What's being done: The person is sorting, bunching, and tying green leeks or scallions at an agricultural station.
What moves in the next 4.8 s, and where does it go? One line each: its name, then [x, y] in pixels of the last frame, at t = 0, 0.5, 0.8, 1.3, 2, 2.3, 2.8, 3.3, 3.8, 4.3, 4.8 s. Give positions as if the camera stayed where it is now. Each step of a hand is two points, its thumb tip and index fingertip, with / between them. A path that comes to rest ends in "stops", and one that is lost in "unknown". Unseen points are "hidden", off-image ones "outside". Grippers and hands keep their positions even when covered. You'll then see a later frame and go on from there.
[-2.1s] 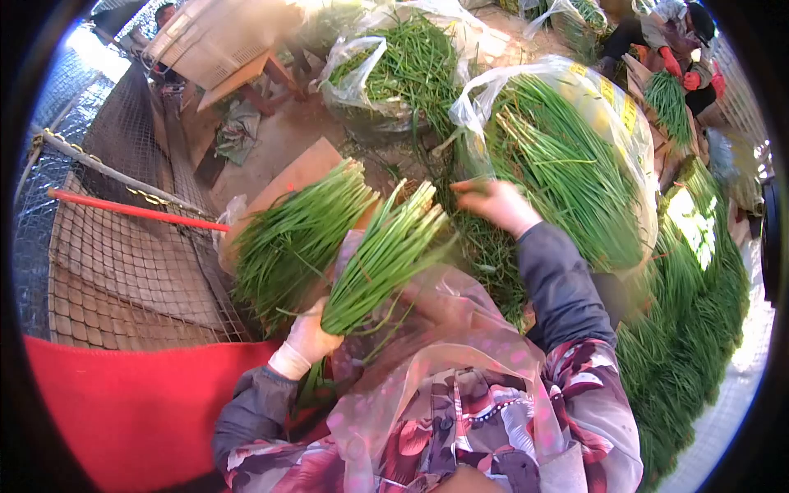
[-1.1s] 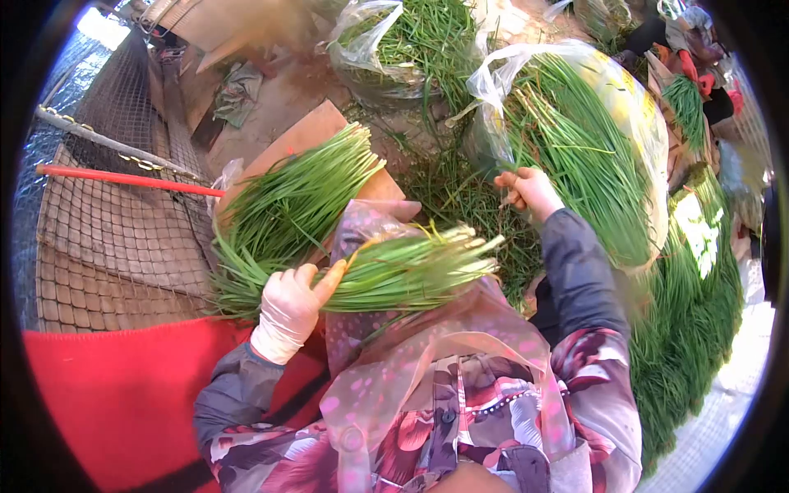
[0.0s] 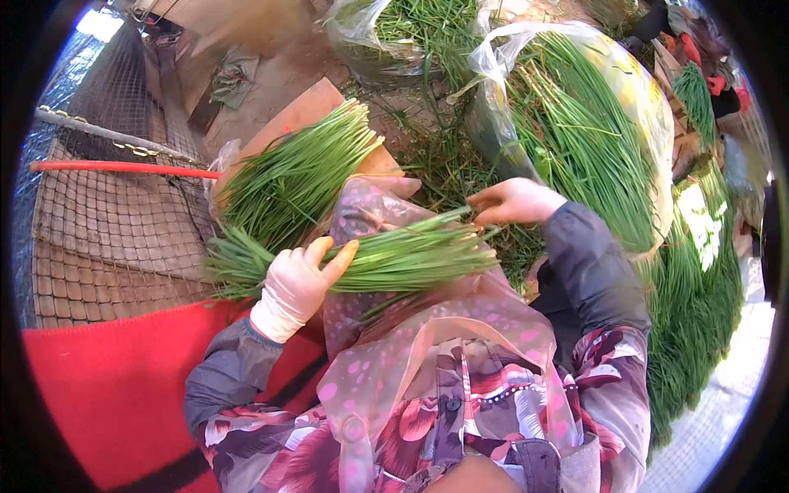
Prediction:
bunch of green leeks: [376, 263] [376, 272] [385, 265] [401, 227] [407, 245] [401, 255] [388, 230] [392, 222] [391, 230] [397, 238] [389, 241]
left hand: [328, 263]/[355, 240] [320, 279]/[349, 253] [320, 279]/[335, 234] [371, 304]/[374, 268] [382, 305]/[379, 265] [370, 305]/[371, 263] [363, 305]/[362, 269] [364, 303]/[366, 297] [368, 310]/[369, 292] [370, 307]/[369, 274] [363, 312]/[361, 273]
right hand: [480, 216]/[481, 210] [510, 212]/[510, 210] [446, 226]/[437, 218] [548, 162]/[540, 160] [473, 217]/[468, 199] [486, 184]/[482, 181] [518, 159]/[508, 160] [529, 140]/[524, 139] [522, 147]/[510, 152] [474, 181]/[470, 163] [537, 149]/[530, 157]

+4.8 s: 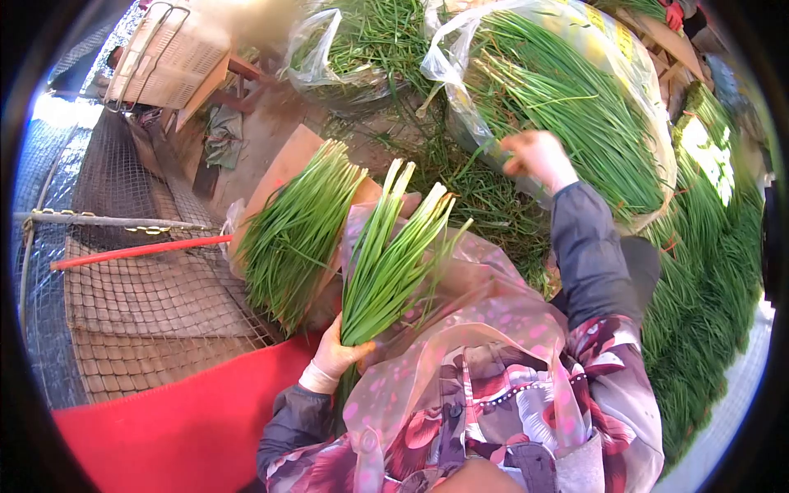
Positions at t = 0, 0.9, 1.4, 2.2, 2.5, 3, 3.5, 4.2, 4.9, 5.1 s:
bunch of green leeks: [386, 271] [392, 295] [389, 306] [399, 318] [385, 320] [379, 279] [370, 282] [380, 287] [381, 273] [387, 271]
left hand: [375, 342]/[367, 307] [335, 323]/[349, 294] [344, 335]/[346, 302] [364, 344]/[343, 300] [342, 336]/[329, 298] [328, 308]/[317, 271] [329, 313]/[314, 278] [346, 326]/[323, 288] [368, 345]/[376, 341] [374, 345]/[385, 339]
right hand: [508, 142]/[506, 151] [461, 207]/[458, 209] [470, 253]/[482, 246] [439, 270]/[438, 254] [440, 263]/[440, 254] [468, 172]/[465, 176] [436, 217]/[437, 213] [432, 177]/[428, 182] [501, 171]/[507, 153] [449, 204]/[451, 188]

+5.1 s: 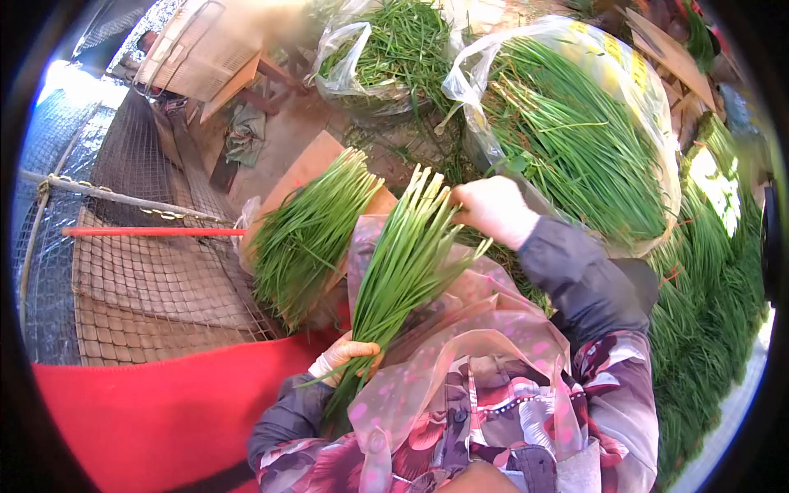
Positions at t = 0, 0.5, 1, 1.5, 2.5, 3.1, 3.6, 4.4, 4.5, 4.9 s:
bunch of green leeks: [394, 274] [396, 272] [397, 270] [400, 238] [496, 244] [509, 257] [485, 268] [446, 215] [464, 182] [436, 180]
left hand: [375, 342]/[387, 339] [386, 337]/[391, 332] [382, 338]/[388, 336] [395, 306]/[405, 304] [455, 166]/[465, 127] [482, 195]/[486, 139] [447, 208]/[450, 167] [500, 323]/[525, 306] [495, 346]/[520, 333] [402, 203]/[451, 181]
right hand: [458, 216]/[462, 202] [524, 149]/[517, 137] [565, 132]/[546, 126] [491, 227]/[435, 209] [509, 206]/[494, 198] [496, 204]/[507, 186] [490, 177]/[487, 172] [472, 206]/[430, 230] [467, 192]/[441, 200] [455, 219]/[433, 202]

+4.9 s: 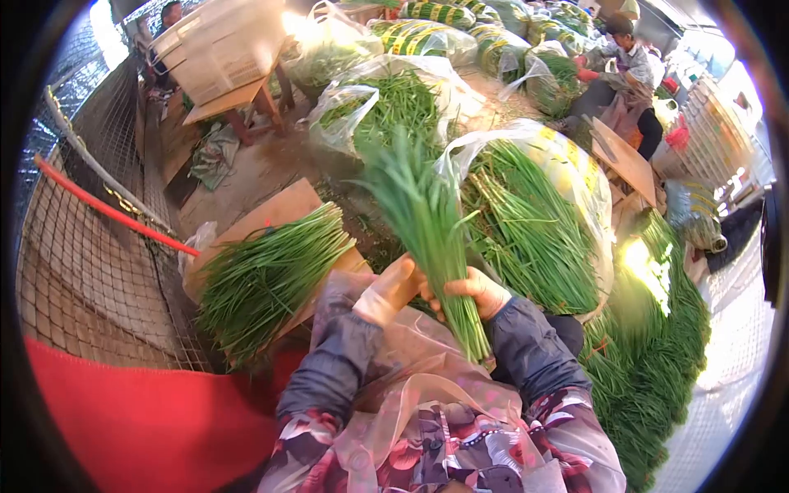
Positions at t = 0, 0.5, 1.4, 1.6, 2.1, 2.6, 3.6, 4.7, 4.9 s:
bunch of green leeks: [438, 246] [378, 239] [291, 256] [299, 257] [290, 264] [298, 264] [304, 265] [260, 275] [248, 279]
left hand: [409, 260]/[443, 250] [398, 242]/[396, 217] [274, 236]/[269, 217] [281, 239]/[277, 218] [247, 247]/[244, 227] [277, 246]/[275, 229] [300, 250]/[292, 228] [214, 266]/[208, 241] [222, 264]/[220, 244]
right hand: [453, 279]/[427, 265] [447, 265]/[429, 242] [473, 260]/[476, 250] [409, 262]/[418, 236] [469, 270]/[474, 266] [414, 270]/[420, 268] [462, 282]/[464, 279] [503, 327]/[509, 317] [416, 272]/[408, 234]

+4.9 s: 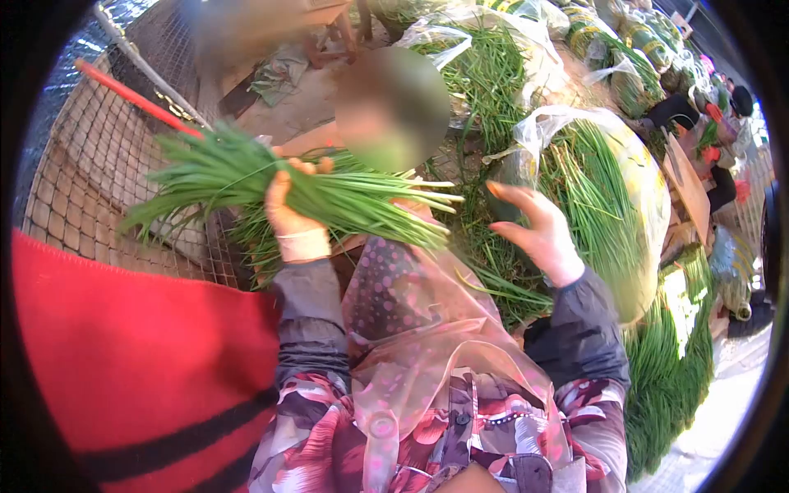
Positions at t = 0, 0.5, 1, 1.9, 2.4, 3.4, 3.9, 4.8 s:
bunch of green leeks: [302, 195] [250, 101] [317, 190] [330, 184] stops
bunch of green leeks: hidden hidden hidden [590, 218] [590, 218] [590, 218] [591, 231] [684, 250]
left hand: [280, 171]/[282, 149] [268, 97]/[286, 85] [339, 197]/[319, 158] [370, 201]/[347, 150] [371, 197]/[349, 147] [465, 194]/[467, 155] [549, 241]/[549, 215] [567, 212]/[583, 196]
right hand: [495, 226]/[498, 183] [362, 147]/[345, 93] [368, 165]/[349, 152] [418, 217]/[419, 211] [387, 229]/[387, 227] [582, 207]/[609, 175] [565, 197]/[588, 175] [688, 228]/[689, 212]

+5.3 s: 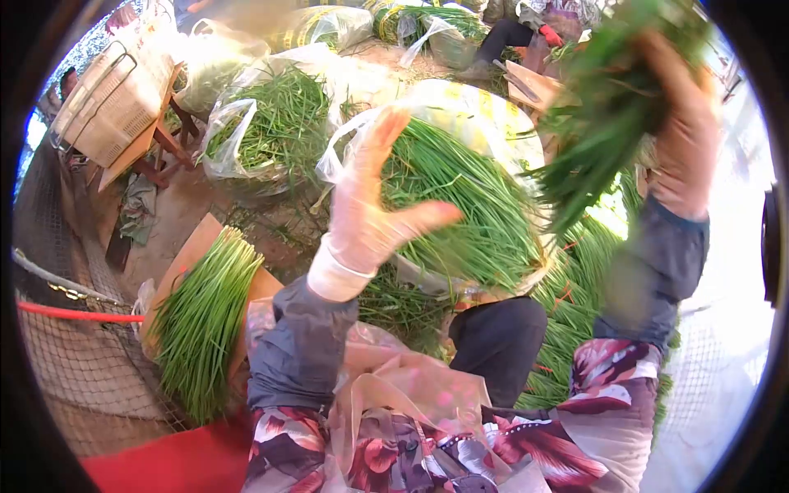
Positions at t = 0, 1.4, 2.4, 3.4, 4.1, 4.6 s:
bunch of green leeks: [623, 99] [403, 344] [321, 301] [290, 340] [286, 359] [293, 368]
left hand: [444, 192]/[397, 114] [387, 318]/[402, 326] [349, 379]/[336, 338] [301, 404]/[295, 370] [279, 421]/[274, 385] [278, 413]/[267, 374]
right hand: [650, 43]/[630, 29] [390, 377]/[402, 347] [321, 282]/[312, 276] [329, 309]/[324, 272] [328, 305]/[326, 262] [312, 333]/[302, 322]

